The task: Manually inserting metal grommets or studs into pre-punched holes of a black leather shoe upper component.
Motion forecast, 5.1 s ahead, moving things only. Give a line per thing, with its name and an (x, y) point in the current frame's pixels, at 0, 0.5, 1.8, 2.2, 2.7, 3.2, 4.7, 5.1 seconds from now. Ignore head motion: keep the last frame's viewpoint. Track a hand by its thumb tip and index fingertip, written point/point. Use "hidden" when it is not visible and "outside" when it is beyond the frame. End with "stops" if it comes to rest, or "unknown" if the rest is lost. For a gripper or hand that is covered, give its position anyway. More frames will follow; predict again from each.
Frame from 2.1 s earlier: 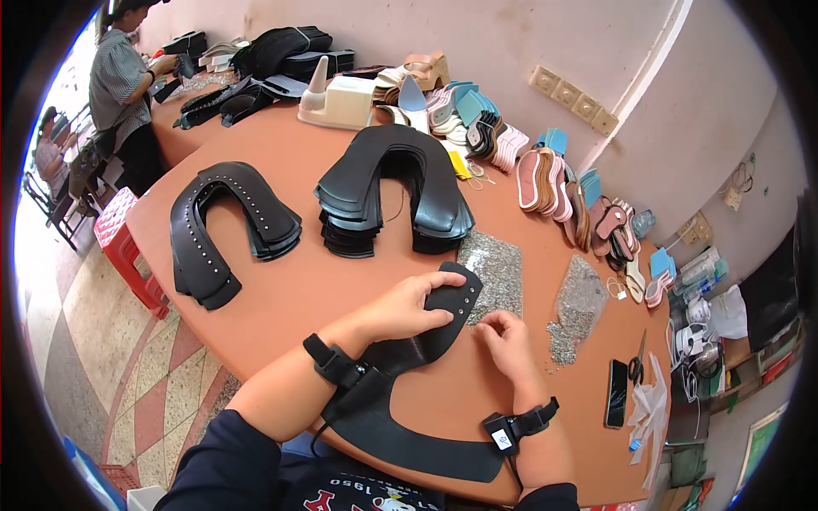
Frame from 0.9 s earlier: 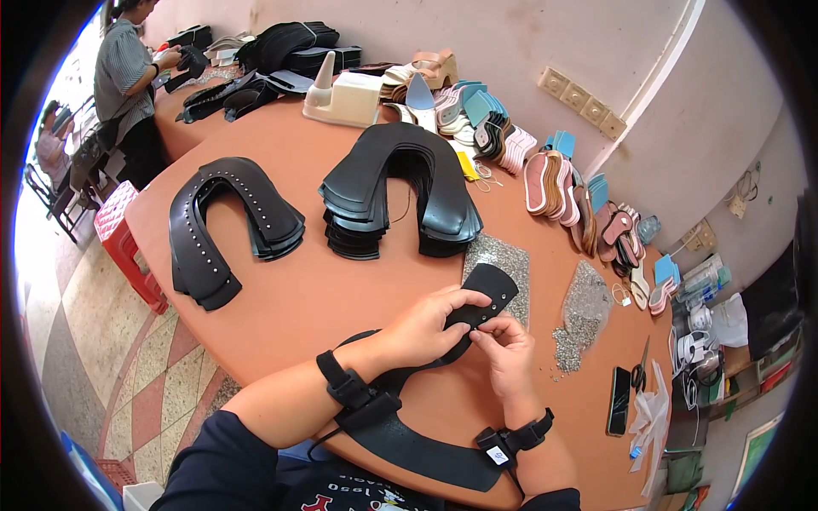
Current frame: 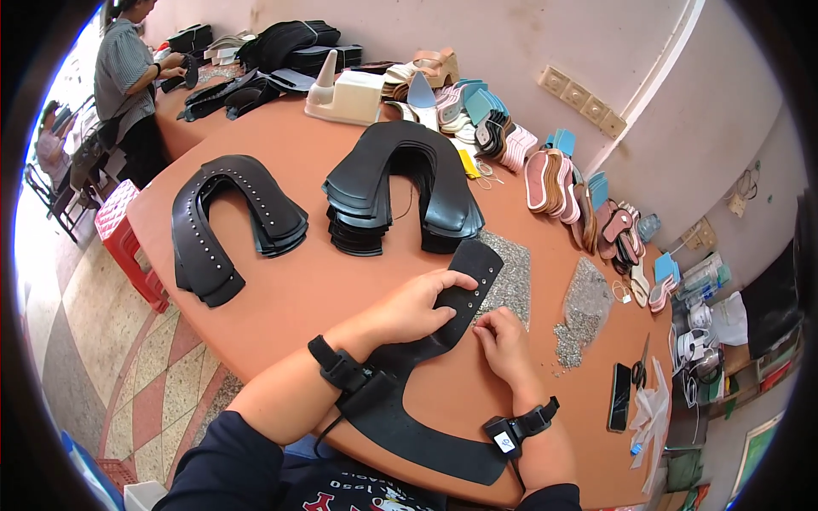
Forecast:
black U-shaped leather shoe upper: (380, 409) (383, 410) (386, 412) (387, 413) (388, 414) (388, 415) (394, 400) (396, 400)
left hand: (450, 312)/(472, 284) (458, 320)/(480, 291) (453, 318)/(471, 290) (456, 318)/(473, 290) (454, 314)/(472, 287) (454, 315)/(472, 289) (462, 324)/(483, 300) (463, 324)/(482, 303)

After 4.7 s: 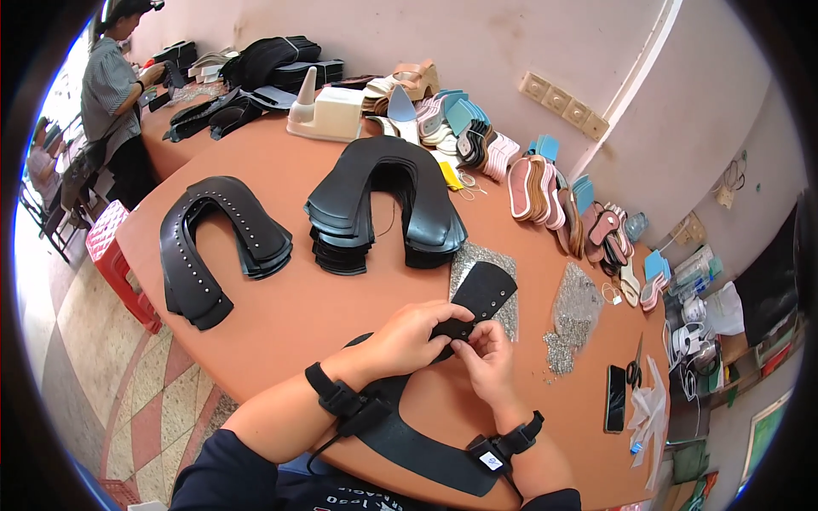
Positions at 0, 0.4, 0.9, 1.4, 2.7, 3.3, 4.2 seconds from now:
black U-shaped leather shoe upper: (385, 415) (387, 416) (383, 414) (384, 406) (394, 396) (381, 388) (398, 397)
left hand: (448, 338)/(467, 313) (448, 338)/(467, 316) (428, 327)/(450, 302) (427, 322)/(448, 291) (430, 324)/(453, 292) (412, 316)/(436, 288) (422, 337)/(458, 295)
right hand: (456, 343)/(467, 338) (457, 341)/(471, 333) (478, 338)/(480, 333) (490, 337)/(492, 336) (440, 327)/(454, 319) (445, 319)/(445, 315) (429, 347)/(436, 343)

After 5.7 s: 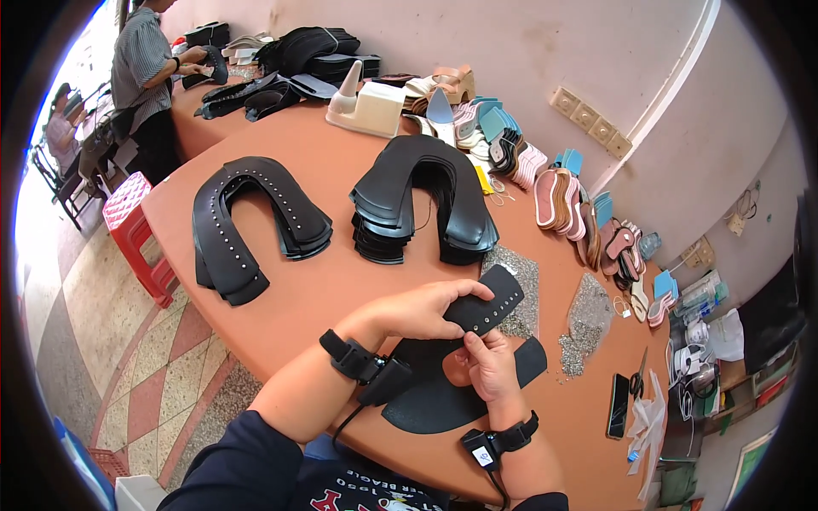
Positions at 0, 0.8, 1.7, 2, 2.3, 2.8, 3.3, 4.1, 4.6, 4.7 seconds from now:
left hand: (460, 334)/(492, 299) (461, 341)/(493, 302) (452, 319)/(477, 299) (450, 320)/(475, 304) (450, 319)/(475, 303) (449, 320)/(474, 305) (452, 320)/(477, 304) (448, 324)/(472, 307) (443, 318)/(455, 300) (446, 320)/(459, 301)
right hand: (469, 334)/(466, 331) (466, 343)/(463, 339) (560, 452)/(546, 446) (552, 445)/(538, 440) (548, 436)/(535, 431) (543, 419)/(530, 414) (530, 399)/(517, 393) (550, 358)/(557, 349) (531, 370)/(536, 363) (533, 353)/(538, 350)

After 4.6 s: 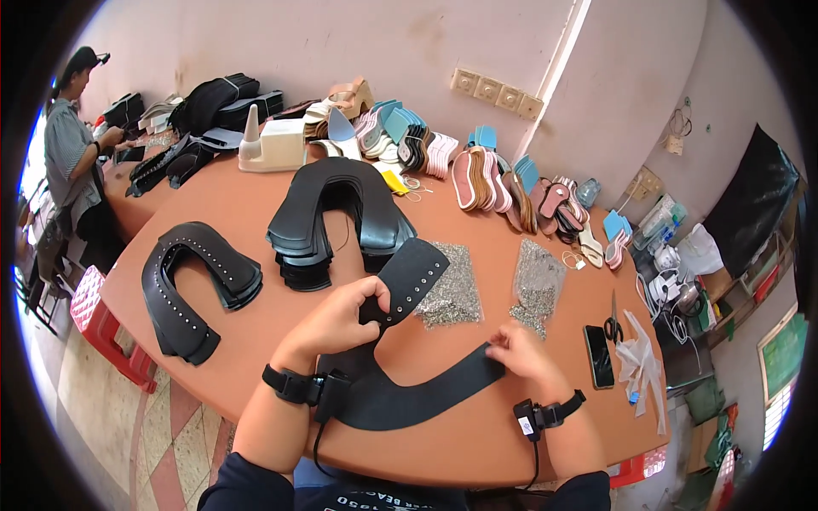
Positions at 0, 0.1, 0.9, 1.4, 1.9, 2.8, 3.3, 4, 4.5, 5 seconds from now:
black U-shaped leather shoe upper: (367, 391) (364, 390) (379, 386) stops
left hand: (374, 326)/(380, 307) (378, 327)/(385, 307) (386, 331)/(408, 296) (393, 338)/(418, 295) (393, 339)/(419, 299) (396, 338)/(420, 298) (392, 333)/(419, 298) (391, 337)/(421, 305) stops
right hand: (492, 350)/(495, 342) (488, 333)/(493, 328) (419, 338)/(418, 333) (406, 342)/(412, 335) (404, 340)/(426, 316) (404, 341)/(410, 338) (405, 337)/(418, 329) (404, 338)/(433, 319) (406, 346)/(421, 340) (405, 342)/(423, 341)

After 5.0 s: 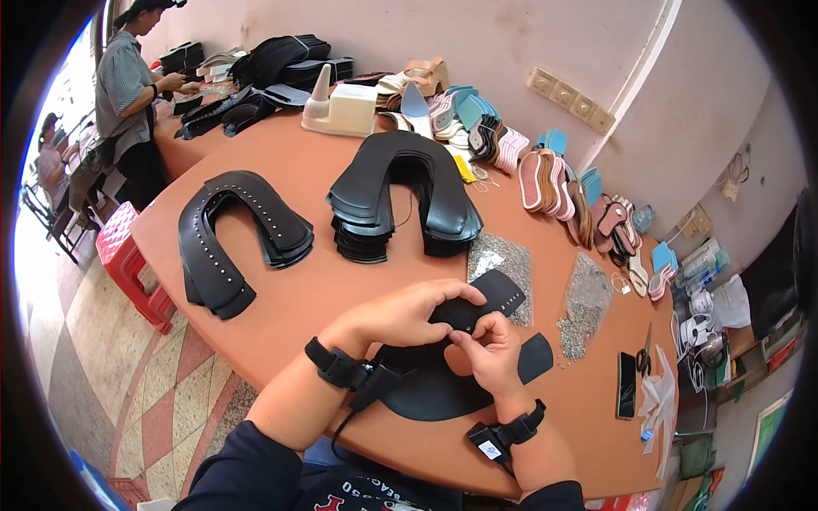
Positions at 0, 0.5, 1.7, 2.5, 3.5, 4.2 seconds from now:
black U-shaped leather shoe upper: (426, 377) (424, 374) (435, 362) (438, 360) (442, 369) (438, 359)
right hand: (455, 335)/(473, 336) (522, 321)/(520, 318) (507, 313)/(506, 315) (465, 325)/(469, 321) (465, 328)/(487, 297) (500, 313)/(498, 311)

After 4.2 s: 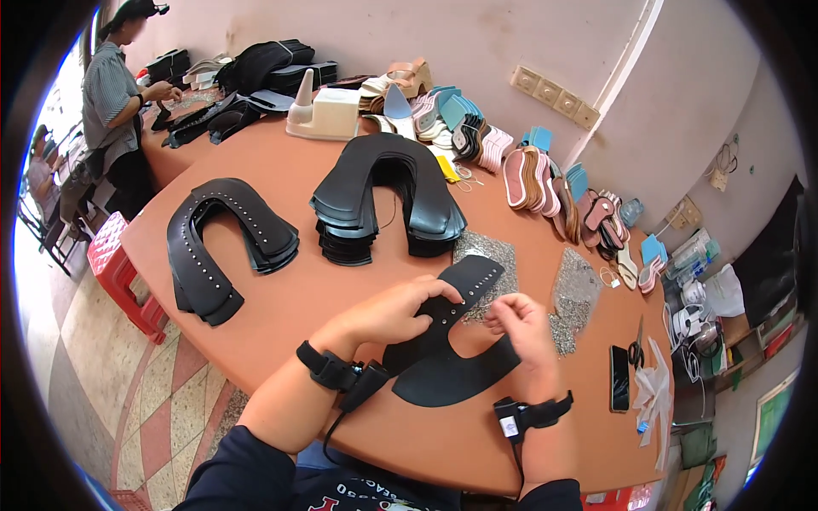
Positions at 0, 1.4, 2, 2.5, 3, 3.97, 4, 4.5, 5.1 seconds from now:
black U-shaped leather shoe upper: (427, 359) (431, 355) (449, 360) (438, 345) (453, 354) (436, 346) (436, 347) (438, 350) (438, 355)
left hand: (425, 322)/(457, 297) (439, 318)/(465, 280) (457, 325)/(483, 297) (445, 319)/(471, 295) (454, 321)/(475, 294) (436, 319)/(458, 291) (437, 319)/(459, 291) (438, 321)/(462, 297) (438, 326)/(471, 305)
right hand: (488, 311)/(487, 309) (451, 329)/(457, 325) (461, 330)/(477, 296) (482, 323)/(481, 320) (499, 313)/(499, 304) (458, 326)/(462, 323) (458, 326)/(462, 323) (459, 326)/(474, 316) (453, 331)/(455, 325)

